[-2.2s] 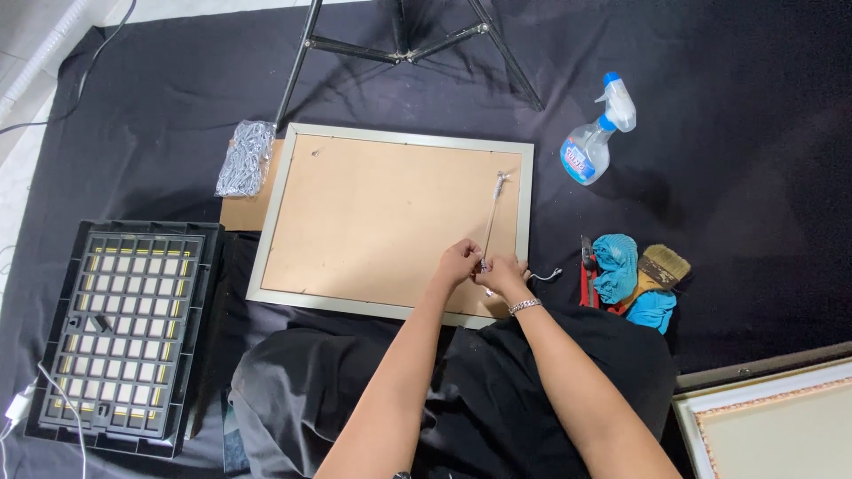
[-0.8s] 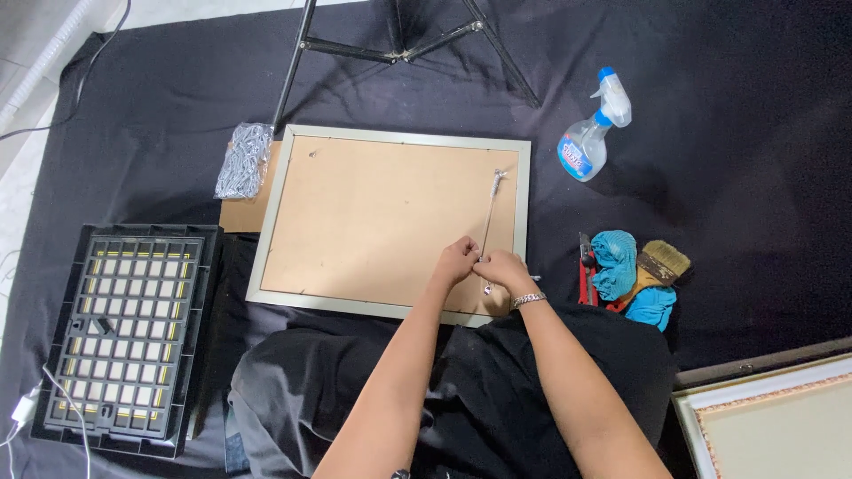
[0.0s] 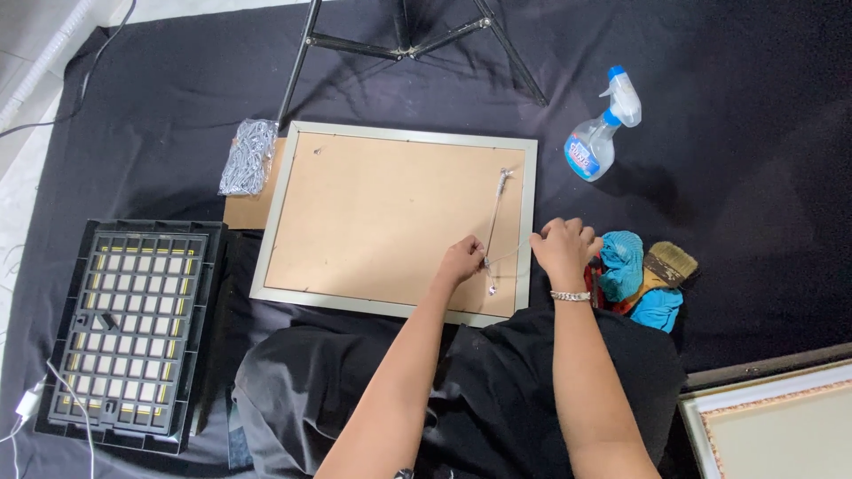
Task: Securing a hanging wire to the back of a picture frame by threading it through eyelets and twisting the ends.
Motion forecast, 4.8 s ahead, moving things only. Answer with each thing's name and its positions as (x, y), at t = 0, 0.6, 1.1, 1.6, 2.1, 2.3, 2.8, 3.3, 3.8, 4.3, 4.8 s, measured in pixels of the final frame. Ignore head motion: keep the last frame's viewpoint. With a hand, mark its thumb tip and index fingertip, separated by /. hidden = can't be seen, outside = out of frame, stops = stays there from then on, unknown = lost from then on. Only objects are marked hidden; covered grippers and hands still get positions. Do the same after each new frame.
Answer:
right hand: (535, 238)/(546, 238) (489, 266)/(490, 266) (490, 265)/(495, 266) (488, 267)/(491, 269) (483, 273)/(486, 274) (482, 272)/(487, 273) (473, 278)/(488, 278) (481, 274)/(490, 274) (483, 275)/(491, 275) (483, 273)/(495, 273) (479, 255)/(498, 276)

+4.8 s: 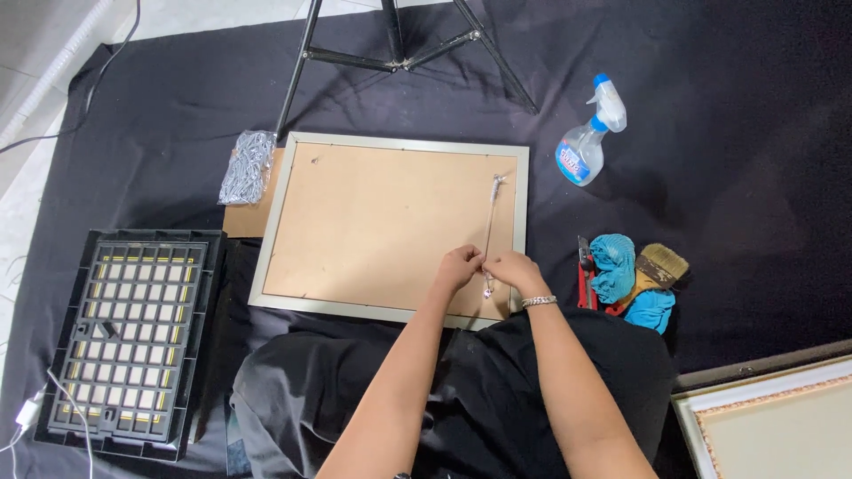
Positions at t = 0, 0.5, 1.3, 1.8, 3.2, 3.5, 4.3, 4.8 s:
right hand: (479, 259)/(497, 279) (521, 253)/(531, 240) (492, 272)/(493, 275) (488, 271)/(494, 272) (484, 278)/(493, 277) (483, 276)/(497, 272) (473, 270)/(490, 283) (481, 263)/(488, 275)

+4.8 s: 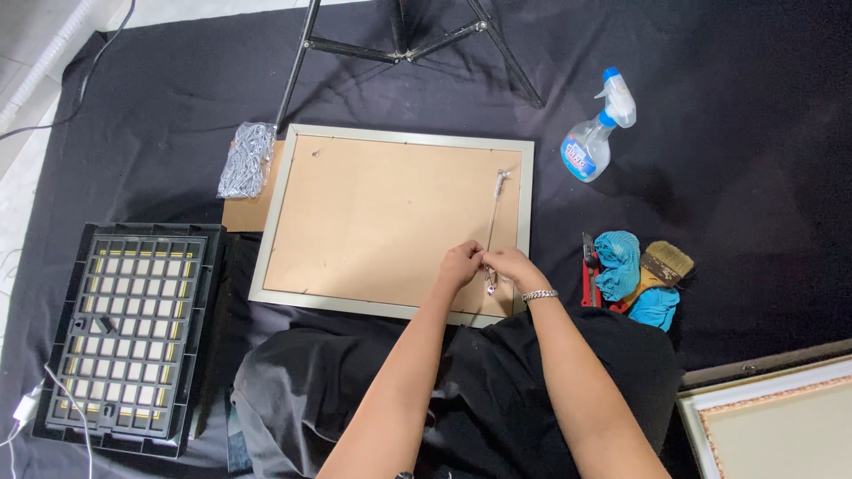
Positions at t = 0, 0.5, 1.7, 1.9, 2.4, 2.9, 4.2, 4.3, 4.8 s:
right hand: (482, 260)/(489, 272) (515, 254)/(517, 266) (493, 269)/(496, 273) (495, 267)/(496, 272) (494, 272)/(494, 273) (482, 281)/(490, 279) (477, 265)/(492, 280) stops

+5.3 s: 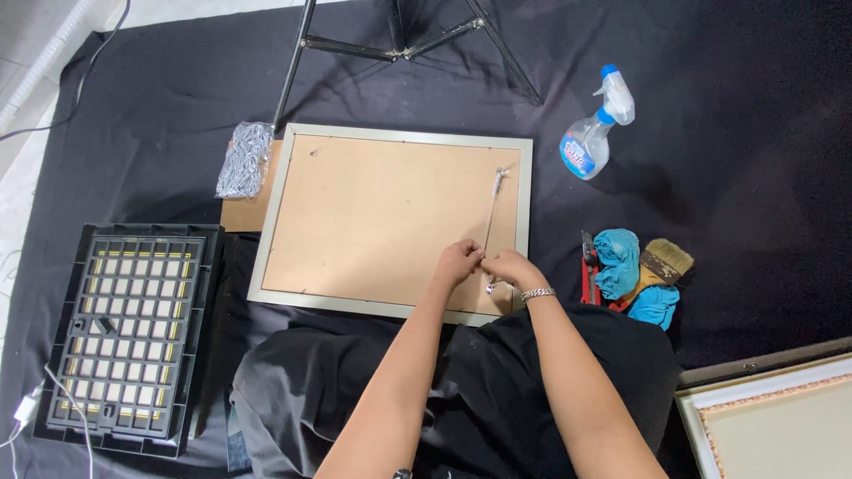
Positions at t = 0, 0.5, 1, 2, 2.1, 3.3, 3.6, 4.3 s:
right hand: (478, 268)/(493, 279) (494, 264)/(504, 275) (527, 265)/(532, 271) (491, 273)/(494, 279) (491, 276)/(494, 279) (489, 264)/(493, 265) (487, 264)/(492, 266) (472, 280)/(489, 279)

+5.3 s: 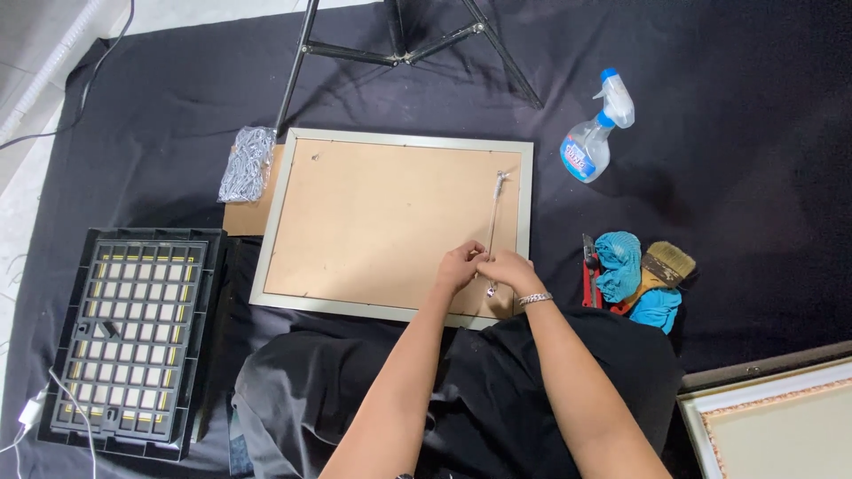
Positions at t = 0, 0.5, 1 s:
right hand: (476, 265)/(491, 274) (505, 257)/(507, 256) (493, 273)/(494, 275)

